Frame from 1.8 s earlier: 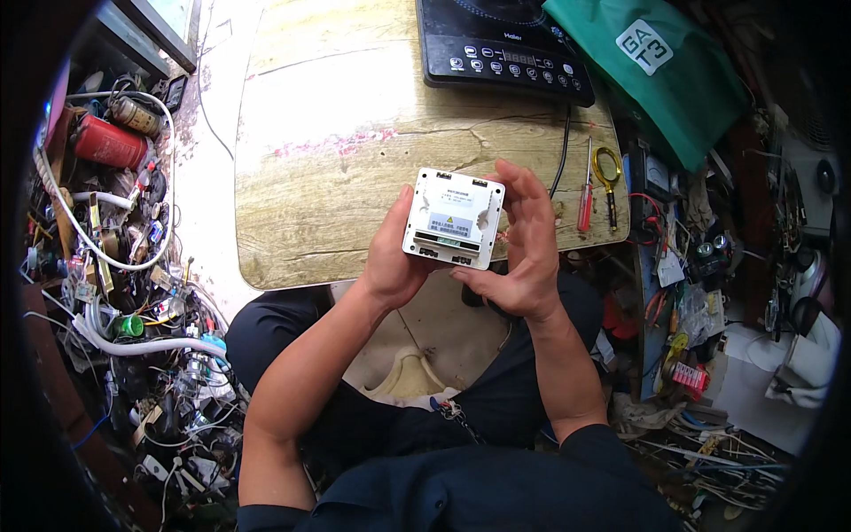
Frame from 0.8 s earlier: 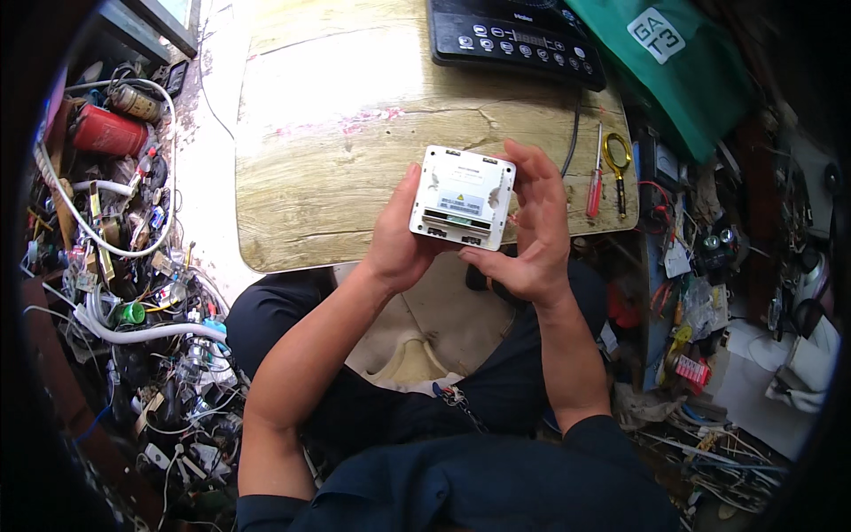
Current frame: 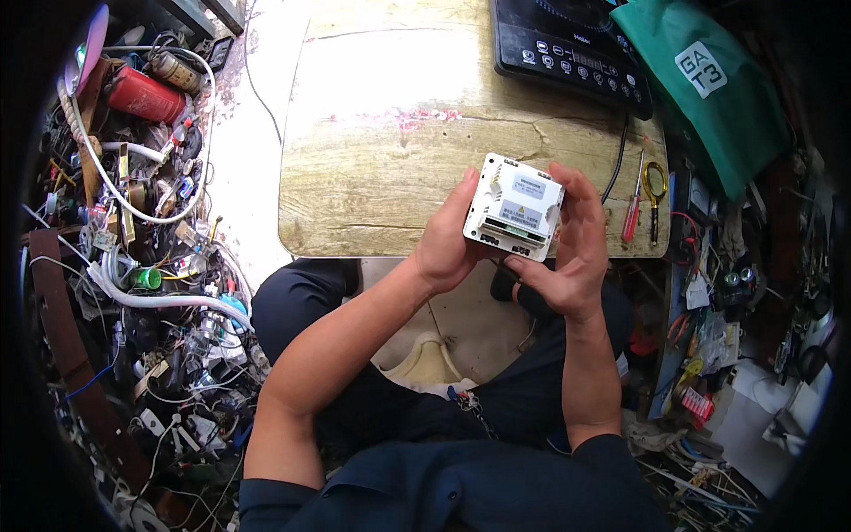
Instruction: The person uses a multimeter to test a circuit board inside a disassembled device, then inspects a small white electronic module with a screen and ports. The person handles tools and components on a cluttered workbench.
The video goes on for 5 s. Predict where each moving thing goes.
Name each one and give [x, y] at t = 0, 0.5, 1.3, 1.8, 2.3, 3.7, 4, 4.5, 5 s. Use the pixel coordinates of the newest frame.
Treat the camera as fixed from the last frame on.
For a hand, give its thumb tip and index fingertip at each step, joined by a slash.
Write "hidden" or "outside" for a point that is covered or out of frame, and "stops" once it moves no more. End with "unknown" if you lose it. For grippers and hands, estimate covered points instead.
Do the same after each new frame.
white square electronic module: [513, 206] [514, 205] [493, 201] [465, 183] [468, 174] [448, 165] [446, 168] [451, 173] [440, 172]
white labeled mailing packet: hidden hidden [705, 290] [705, 290] [692, 273] [736, 314] [728, 322] stops
left hand: [468, 168]/[529, 176] [467, 167]/[531, 176] [439, 162]/[495, 167] [438, 164]/[476, 152] [447, 162]/[481, 142] [422, 154]/[462, 139] [418, 157]/[460, 142] [440, 167]/[455, 138] [431, 163]/[441, 136]
right hand: [515, 259]/[564, 171] [515, 258]/[564, 169] [500, 249]/[543, 165] [646, 283]/[667, 264] [689, 290]/[713, 294] [748, 332]/[760, 335] [713, 295]/[717, 287] [701, 282]/[701, 269] [696, 275]/[700, 265]

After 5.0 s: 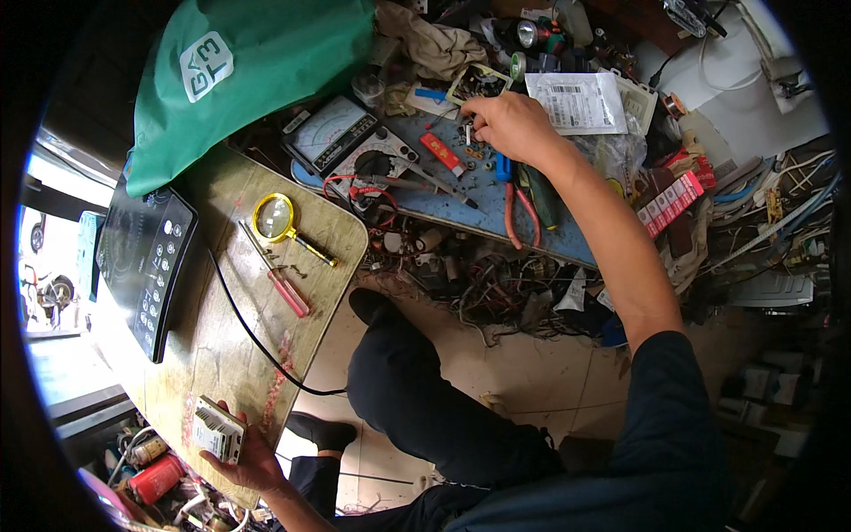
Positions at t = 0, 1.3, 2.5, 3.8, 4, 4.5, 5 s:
dark green and yellow screwdriver: [541, 197] [541, 197] hidden [519, 184] [521, 182] [504, 178] [506, 186]
right hand: [481, 131]/[471, 118] [491, 127]/[488, 109] [426, 111]/[419, 110] [520, 215]/[538, 187] [516, 216]/[535, 188] [492, 216]/[517, 191] [523, 215]/[532, 202]

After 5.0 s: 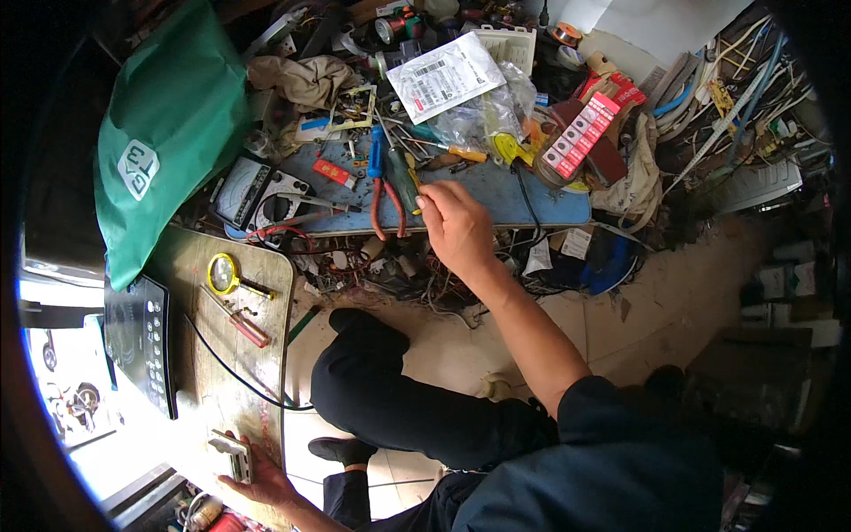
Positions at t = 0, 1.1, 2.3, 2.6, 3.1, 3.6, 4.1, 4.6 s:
white labeled mailing packet: [445, 77] [445, 77] [445, 77] [415, 98] [417, 97] [417, 99] [488, 22] [492, 41]
orange-handled screwdriver: [465, 153] [463, 150] [484, 121] [473, 136] stops
crumpled clear plastic bag: [488, 116] [488, 116] [497, 88] [495, 96] [495, 96] [495, 96] [495, 96] [485, 92]
right hand: [422, 201]/[427, 186] [468, 172]/[470, 157] [488, 106]/[486, 96] [461, 116]/[454, 94] [442, 93]/[431, 45] [446, 82]/[438, 38] [511, 13]/outside [488, 117]/[503, 104]

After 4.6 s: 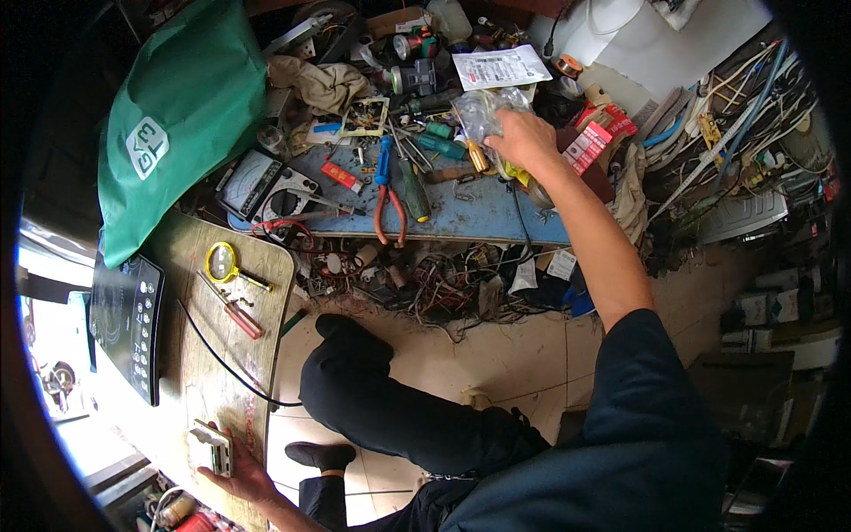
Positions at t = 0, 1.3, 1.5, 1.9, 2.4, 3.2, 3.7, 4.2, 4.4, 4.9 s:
analog multimeter with leads: [266, 190] [266, 190] [266, 190] [266, 190] [266, 190] [261, 188] [273, 191] [314, 221] [279, 218] [251, 204]
dark green and yellow screwdriver: [412, 190] [437, 159] [426, 169] hidden hidden [436, 181] stops
red-handled pliers: [388, 207] [388, 207] [388, 207] [388, 207] [412, 202] [418, 197] stops
right hand: [488, 139]/[503, 127] [441, 174]/[446, 149] [423, 178]/[428, 164] [401, 194]/[400, 176] [417, 179]/[413, 168] [273, 242]/[271, 168] [292, 228]/[287, 156] [343, 265]/[326, 192] [304, 264]/[292, 197] [256, 249]/[260, 197]

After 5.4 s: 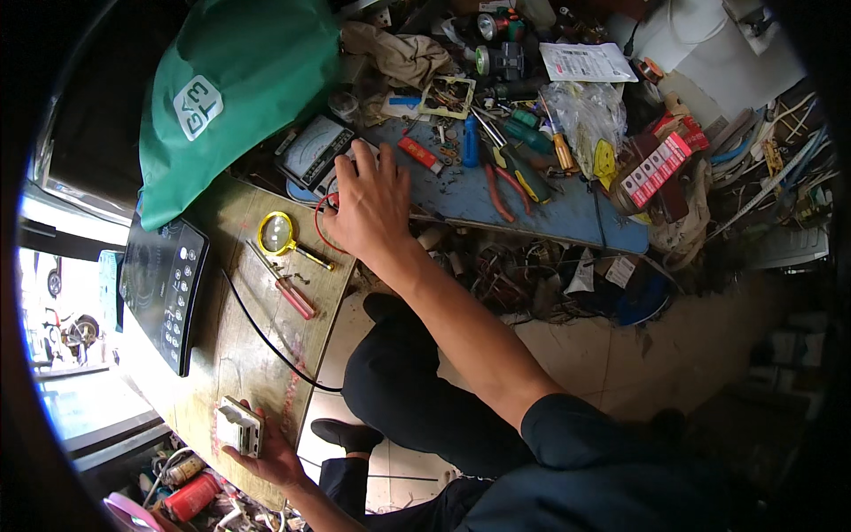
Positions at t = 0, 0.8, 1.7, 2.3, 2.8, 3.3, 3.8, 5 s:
red-handled pliers: [503, 185] [501, 177] [488, 200] stops
right hand: [332, 207]/[345, 162] [495, 191]/[509, 166] [498, 201]/[524, 176] [497, 214]/[517, 193] [555, 191]/[552, 171] [540, 177]/[540, 162] [516, 133]/[516, 107] [486, 96]/[474, 91]

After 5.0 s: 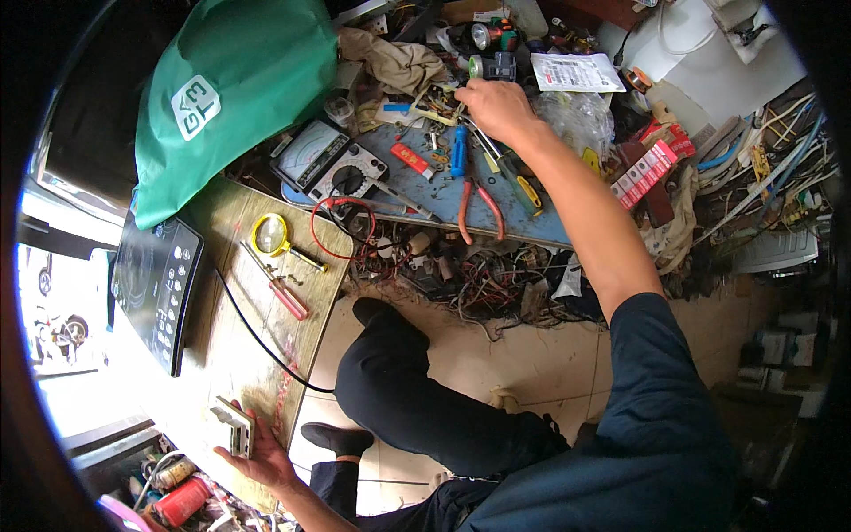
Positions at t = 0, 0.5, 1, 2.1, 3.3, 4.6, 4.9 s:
cream square plastic frame: [440, 104] [467, 51] [464, 68] [466, 75] [466, 75] [442, 98] hidden
beige rag: [396, 64] [396, 64] [396, 64] [396, 64] [431, 4] [440, 11] [440, 11]
right hand: [477, 103]/[465, 98] [488, 55]/[494, 50] [488, 75]/[484, 60] [536, 114]/[525, 111] [446, 12]/outside [455, 87]/[436, 86] [463, 81]/[451, 77]

